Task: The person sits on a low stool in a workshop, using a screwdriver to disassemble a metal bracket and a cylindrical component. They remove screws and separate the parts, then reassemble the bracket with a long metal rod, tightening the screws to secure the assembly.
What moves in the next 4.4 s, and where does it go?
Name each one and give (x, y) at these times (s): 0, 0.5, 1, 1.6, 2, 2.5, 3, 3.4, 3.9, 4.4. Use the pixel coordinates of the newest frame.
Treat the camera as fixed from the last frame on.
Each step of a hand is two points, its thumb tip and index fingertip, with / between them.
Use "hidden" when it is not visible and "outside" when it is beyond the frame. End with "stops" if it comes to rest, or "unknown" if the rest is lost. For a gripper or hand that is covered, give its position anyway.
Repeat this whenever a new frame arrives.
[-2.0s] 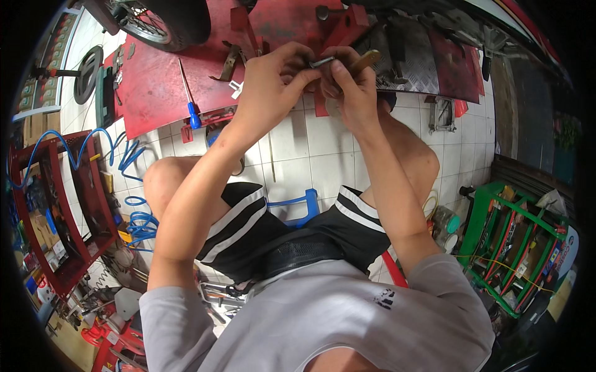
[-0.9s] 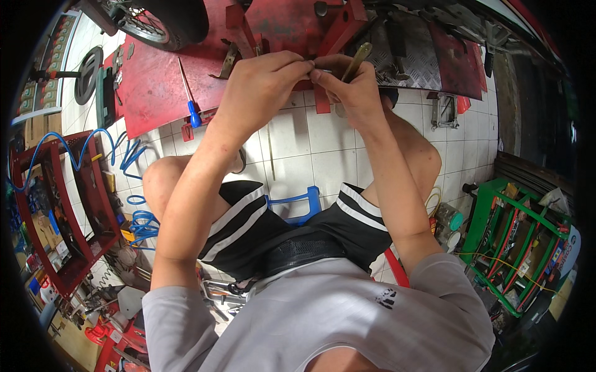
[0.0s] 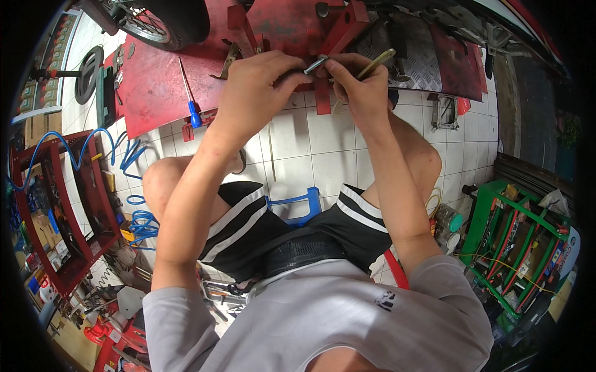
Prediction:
long curved brass bar: (365, 72) (369, 76) (331, 107) (348, 136) (322, 123) (331, 112) (323, 110) (326, 110) hidden hidden
silver bolt: (315, 65) (318, 69) (319, 57) (322, 61) (318, 58) (320, 47) (324, 50) hidden hidden hidden
left hand: (303, 76)/(303, 64) (315, 83)/(313, 59) (310, 74)/(310, 63) (310, 72)/(312, 62) (313, 60)/(307, 55) (318, 45)/(313, 40) (319, 44)/(318, 41) (336, 50)/(319, 46) (340, 50)/(319, 48) (343, 53)/(323, 48)
right hand: (328, 64)/(325, 62) (324, 68)/(326, 63) (327, 63)/(314, 61) (313, 76)/(304, 78) (305, 79)/(300, 78) (307, 64)/(305, 68) (309, 61)/(308, 68) (308, 61)/(314, 58) (340, 85)/(342, 84) (375, 83)/(382, 85)

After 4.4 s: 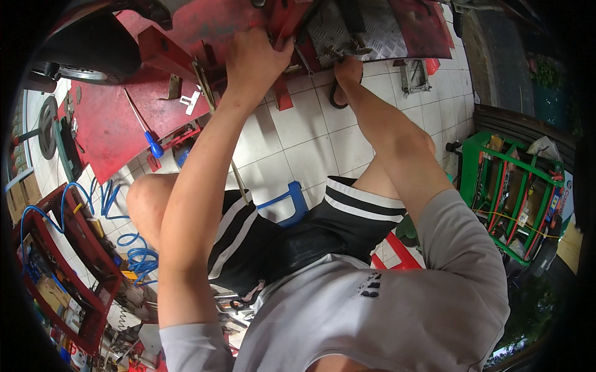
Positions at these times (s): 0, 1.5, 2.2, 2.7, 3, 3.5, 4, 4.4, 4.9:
left hand: (290, 41)/(267, 41) (277, 46)/(260, 46) (289, 43)/(271, 43) (285, 44)/(267, 43) (282, 44)/(263, 43) (272, 45)/(259, 43) stops
right hand: (334, 61)/(342, 61) (300, 35)/(306, 34) (337, 60)/(343, 60) (331, 57)/(340, 58) (330, 54)/(338, 55) (315, 69)/(318, 58) (281, 32)/(278, 31) stops

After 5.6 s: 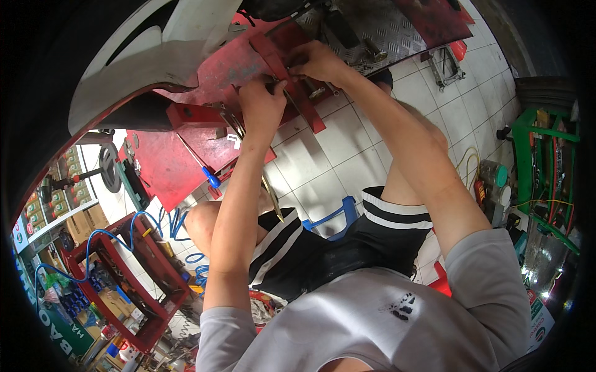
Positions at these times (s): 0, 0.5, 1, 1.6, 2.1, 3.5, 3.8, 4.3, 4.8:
right hand: (290, 71)/(285, 67) (285, 66)/(293, 72) (283, 50)/(291, 71) (281, 42)/(297, 65) (286, 67)/(284, 68) (283, 68)/(276, 64) (285, 70)/(278, 68) (287, 70)/(279, 65) (285, 70)/(280, 70)

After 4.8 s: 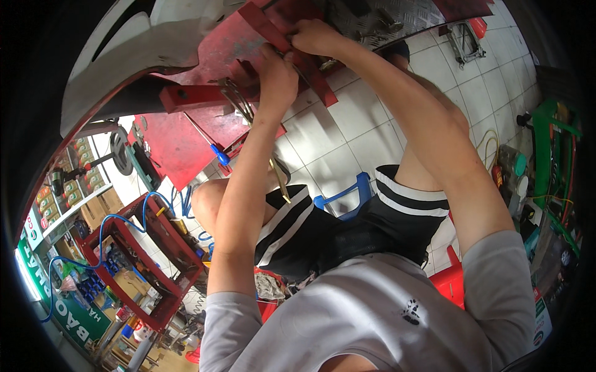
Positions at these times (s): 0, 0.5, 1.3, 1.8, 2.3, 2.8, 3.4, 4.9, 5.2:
long curved brass bar: hidden (316, 98) (327, 106) (328, 107) (330, 106) (322, 89) (295, 86) (310, 94) (310, 94)
brass U-shaped bracket: (228, 109) (228, 109) (228, 109) (228, 109) (228, 109) (228, 109) (228, 109) (229, 90) (222, 120)
silver slotted T-shaped plate: (242, 115) (242, 115) (242, 115) (242, 115) (242, 115) (242, 115) (242, 115) hidden (228, 127)
left hand: (290, 53)/(278, 46) (288, 53)/(279, 47) (295, 62)/(271, 52) (295, 68)/(276, 50) (298, 64)/(286, 54) (348, 106)/(338, 107) (328, 135)/(320, 147) (240, 100)/(232, 99) (232, 113)/(216, 130)
right hand: (290, 41)/(286, 42) (288, 42)/(286, 42) (294, 39)/(289, 33) (292, 38)/(287, 33) (288, 36)/(291, 35) (345, 33)/(352, 37) (330, 59)/(341, 65) (343, 54)/(339, 51) (342, 45)/(345, 45)

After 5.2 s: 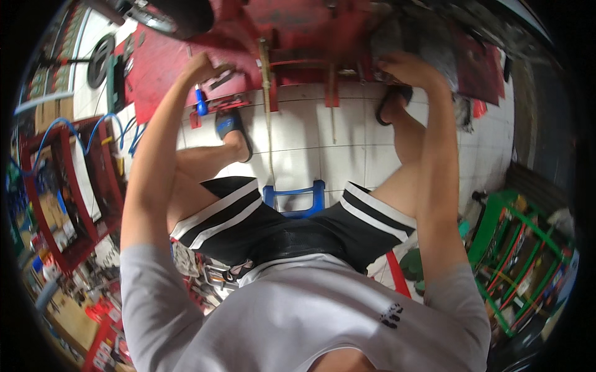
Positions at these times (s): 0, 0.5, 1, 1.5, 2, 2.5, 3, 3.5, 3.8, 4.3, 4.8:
brass U-shaped bracket: (222, 71) (280, 114) (387, 99) (394, 109) (407, 102) (469, 121) (480, 140) stops
silver slotted T-shaped plate: (220, 81) (238, 144) (346, 101) (351, 100) (370, 84) (462, 105) (473, 125) (471, 126) stops
left hand: (234, 69)/(207, 78) (235, 156)/(222, 131) (358, 92)/(364, 74) (364, 99)/(373, 81) (363, 104)/(381, 105) (371, 80)/(370, 72) (360, 67)/(362, 57) (366, 73)/(367, 65) (365, 74)/(369, 62) (388, 77)/(393, 70) (395, 76)/(402, 69)
right hand: (377, 63)/(375, 65) (280, 120)/(281, 135) (390, 77)/(363, 80) (391, 93)/(374, 82) (394, 99)/(386, 78) (467, 122)/(465, 107) (482, 144)/(482, 132) (481, 145)/(477, 131) stops

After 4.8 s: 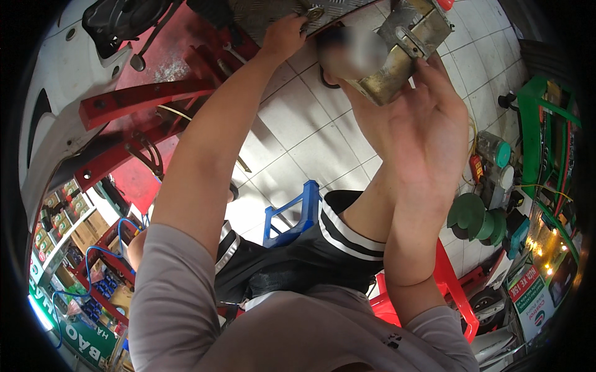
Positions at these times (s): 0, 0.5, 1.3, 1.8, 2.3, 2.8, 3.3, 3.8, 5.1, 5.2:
brass U-shaped bracket: (407, 58) (410, 59) (397, 53) (399, 56) (398, 56) (308, 58) (181, 153) (177, 160) (165, 172) (166, 171)
silver slotted T-shaped plate: (403, 37) (407, 39) (392, 33) (394, 36) (389, 36) (280, 60) (181, 171) (177, 169) (175, 186) (174, 187)
small dark screw: hidden hidden hidden (274, 49) (272, 42) (247, 62) (209, 99) (158, 165) (158, 174) (158, 175)
left hand: (304, 32)/(306, 19) (290, 24)/(290, 21) (278, 41)/(274, 34) (277, 52)/(275, 44) (277, 49)/(267, 47) (251, 49)/(249, 50) (164, 160)/(166, 153) (143, 185)/(131, 158) (155, 182)/(151, 166) (153, 184)/(149, 168)
right hand: (425, 60)/(410, 36) (431, 62)/(415, 36) (415, 56)/(399, 32) (414, 58)/(401, 35) (412, 60)/(401, 34) (318, 58)/(294, 50) (177, 156)/(175, 147) (166, 160)/(169, 151) (167, 175)/(161, 169) (168, 174)/(160, 165)

